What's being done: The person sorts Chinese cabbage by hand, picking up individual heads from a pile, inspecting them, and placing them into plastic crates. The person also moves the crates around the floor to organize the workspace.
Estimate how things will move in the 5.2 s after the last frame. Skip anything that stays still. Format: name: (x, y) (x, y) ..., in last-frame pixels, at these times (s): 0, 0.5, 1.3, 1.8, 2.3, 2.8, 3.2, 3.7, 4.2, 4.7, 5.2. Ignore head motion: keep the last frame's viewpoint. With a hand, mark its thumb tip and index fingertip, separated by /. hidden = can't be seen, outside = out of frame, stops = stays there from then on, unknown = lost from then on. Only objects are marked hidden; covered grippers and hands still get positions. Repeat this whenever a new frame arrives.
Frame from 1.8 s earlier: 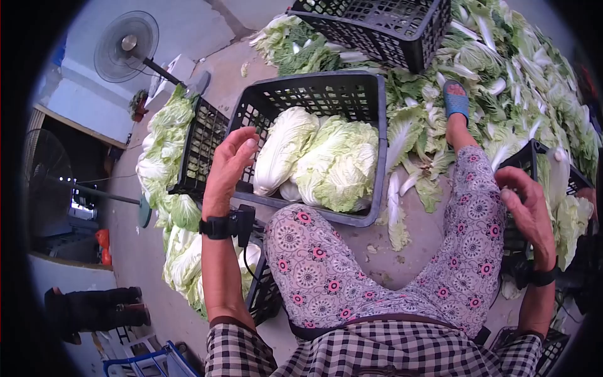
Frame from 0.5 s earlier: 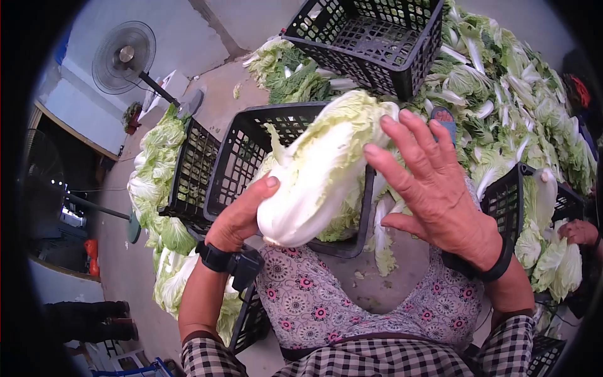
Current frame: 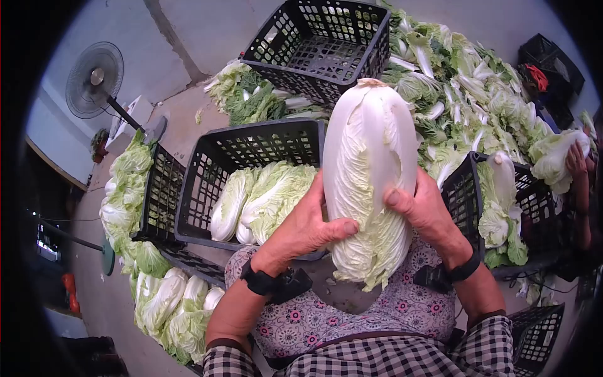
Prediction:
pale tight Chinese cabbage: (370, 184) (348, 189) (430, 184) (511, 190) (498, 198) (499, 199) stops
left hand: (363, 226)/(344, 165) (332, 227)/(333, 188) (334, 211)/(338, 196) (342, 216)/(345, 202) (345, 221)/(347, 207) (349, 227)/(350, 212) (344, 225)/(349, 210) (249, 180)/(258, 171) (258, 189)/(258, 182) (243, 205)/(239, 200) (306, 210)/(312, 189)
right hand: (386, 197)/(383, 161) (366, 240)/(356, 179) (451, 210)/(441, 176) (532, 186)/(519, 182) (519, 200)/(504, 201) (514, 213)/(520, 206) (518, 188)/(520, 178) (371, 233)/(369, 219) (368, 214)/(363, 207) (379, 210)/(375, 203) (374, 222)/(373, 209)

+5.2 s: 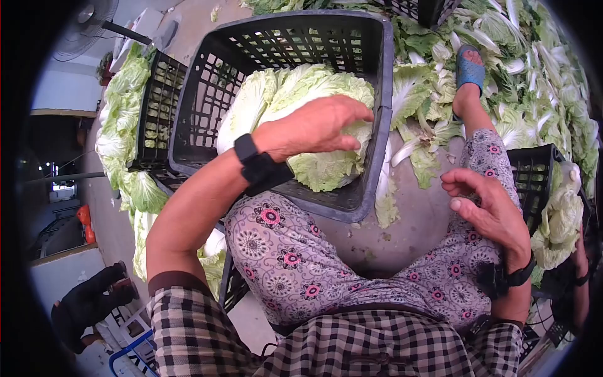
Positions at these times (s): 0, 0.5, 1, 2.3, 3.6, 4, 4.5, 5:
round leafy Chinese cabbage: (328, 158) (331, 158) (271, 95) (554, 284) (548, 269) stops
large ragged-leaved Chinese cabbage: (306, 91) (306, 91) (306, 91) (306, 91) (306, 91) (306, 110) (308, 98) (414, 196)
left hand: (353, 147)/(366, 116) (321, 172)/(329, 145) (196, 122)/(222, 49) (299, 213)/(310, 158) (255, 112)/(250, 97) (282, 139)/(273, 107) (285, 110)/(287, 121) (375, 250)/(371, 197)
right hand: (453, 205)/(451, 179) (456, 206)/(453, 179) (455, 206)/(448, 168) (576, 282)/(568, 271) (546, 233)/(547, 211) (482, 229)/(489, 202) (486, 227)/(494, 199) (475, 266)/(541, 209)

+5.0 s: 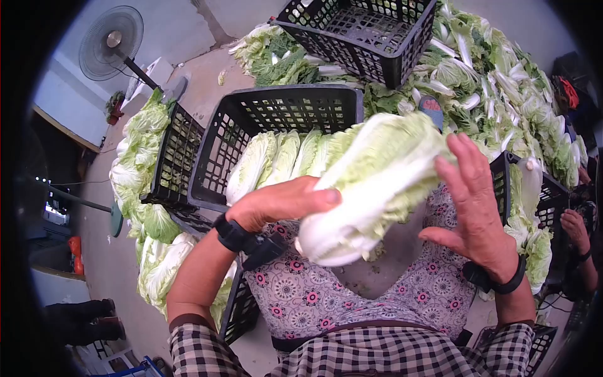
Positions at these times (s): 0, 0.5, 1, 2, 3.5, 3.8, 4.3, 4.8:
large ragged-leaved Chinese cabbage: (372, 188) (413, 180) (400, 190) (412, 183) (387, 179) (381, 183) stops
left hand: (346, 195)/(349, 200) (372, 247)/(373, 170) (376, 232)/(380, 195) (395, 240)/(390, 190) (399, 235)/(385, 191) (384, 232)/(378, 185) stops
right hand: (430, 232)/(437, 160) (433, 225)/(437, 176) (418, 275)/(408, 208) (423, 244)/(413, 199) (416, 231)/(421, 189) (414, 234)/(411, 190) (415, 237)/(405, 192) (411, 229)/(408, 191)

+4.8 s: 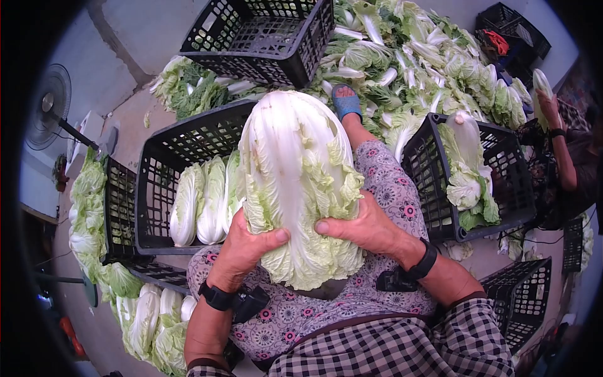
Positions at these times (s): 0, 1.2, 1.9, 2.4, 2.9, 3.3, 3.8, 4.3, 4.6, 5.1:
left hand: (292, 232)/(281, 191) (291, 234)/(281, 195) (289, 237)/(281, 196) (290, 239)/(282, 196) (288, 238)/(281, 196) (287, 238)/(281, 197) (289, 240)/(284, 197) (288, 240)/(283, 198) (288, 241)/(283, 201) (288, 240)/(285, 202)

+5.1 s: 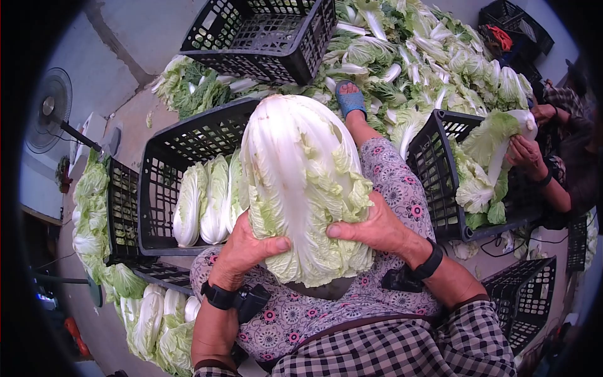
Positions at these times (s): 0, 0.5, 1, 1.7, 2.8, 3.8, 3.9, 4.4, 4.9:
large ragged-leaved Chinese cabbage: (306, 189) (305, 190) (439, 97) (469, 168) (473, 156) stops
slender pale Chinese cabbage: (189, 205) (189, 205) (189, 205) (189, 205) (166, 189) (330, 180) (354, 157) (490, 161) (532, 188)
left hand: (291, 244)/(288, 203) (263, 216)/(271, 200) (263, 207)/(267, 188) (158, 192)/(159, 183) (165, 187)/(162, 185) (279, 197)/(326, 227) (287, 202)/(315, 220) (283, 188)/(296, 191) (297, 198)/(305, 200)
right hand: (327, 233)/(321, 190) (330, 232)/(324, 192) (468, 131)/(463, 103) (476, 144)/(477, 125) (368, 194)/(374, 171) (356, 241)/(364, 168) (375, 217)/(377, 156) (531, 168)/(513, 145) (560, 182)/(551, 171)

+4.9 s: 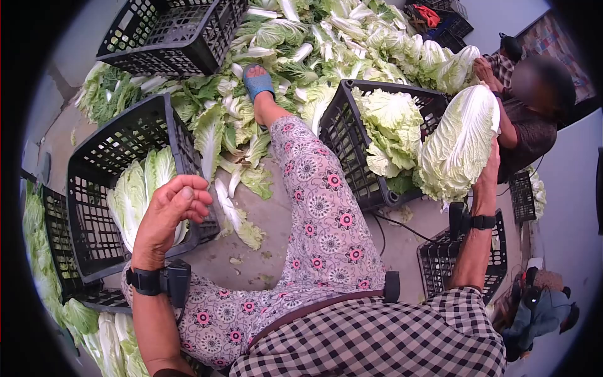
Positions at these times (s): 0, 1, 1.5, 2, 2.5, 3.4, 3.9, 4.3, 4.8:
slender pale Chinese cabbage: (459, 143) (427, 160) stops
green-edged Chinese cabbage: (162, 172) (162, 172) (162, 172) (162, 172) (162, 172) (151, 186) (110, 171) (212, 244) (170, 227)
left hand: (189, 185)/(203, 187) (206, 196)/(215, 193) (208, 204)/(218, 199) (87, 179)/(98, 176) (112, 198)/(112, 204) (148, 185)/(142, 184) (73, 167)/(96, 152) (162, 216)/(213, 205) (155, 225)/(196, 225)
right hand: (492, 133)/(480, 125) (434, 173)/(442, 151) (410, 148)/(411, 118) (288, 177)/(283, 153) (278, 168)/(283, 148) (276, 162)/(281, 146) (280, 172)/(284, 103) (283, 235)/(209, 192) (247, 244)/(232, 146)

